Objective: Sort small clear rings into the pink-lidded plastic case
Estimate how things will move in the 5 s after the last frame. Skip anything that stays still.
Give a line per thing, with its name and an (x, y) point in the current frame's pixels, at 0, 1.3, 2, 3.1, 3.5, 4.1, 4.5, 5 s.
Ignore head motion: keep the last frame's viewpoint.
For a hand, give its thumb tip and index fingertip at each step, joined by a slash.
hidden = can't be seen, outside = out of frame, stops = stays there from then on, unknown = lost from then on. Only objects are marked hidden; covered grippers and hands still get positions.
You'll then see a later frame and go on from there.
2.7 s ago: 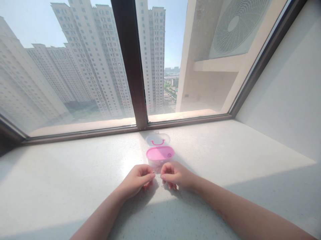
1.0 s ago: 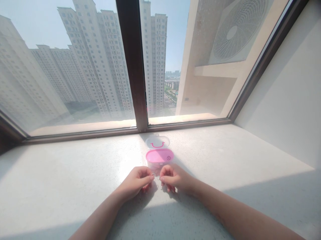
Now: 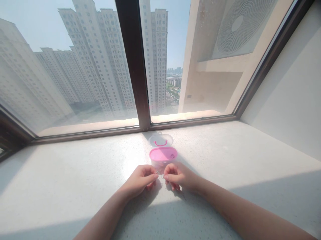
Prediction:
left hand: (159, 175)/(156, 180) (159, 175)/(156, 180) (159, 175)/(156, 180) (159, 175)/(156, 181) (158, 175)/(156, 181) (161, 182)/(160, 190) (161, 181)/(159, 189) (163, 184)/(161, 187)

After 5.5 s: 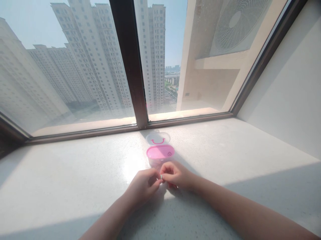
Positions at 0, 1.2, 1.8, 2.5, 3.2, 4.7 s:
small clear ring: (161, 179) (154, 148) stops
small clear ring: hidden hidden hidden (155, 171) (158, 177) (159, 174)
left hand: (160, 180)/(159, 184) (151, 150)/(151, 153) (148, 149)/(147, 152) (149, 172)/(151, 175) (159, 175)/(155, 176) (161, 174)/(159, 181)
right hand: (163, 178)/(163, 178) (159, 170)/(161, 176) (160, 175)/(161, 176) (164, 174)/(160, 176) (163, 179)/(164, 180) (159, 174)/(162, 179)

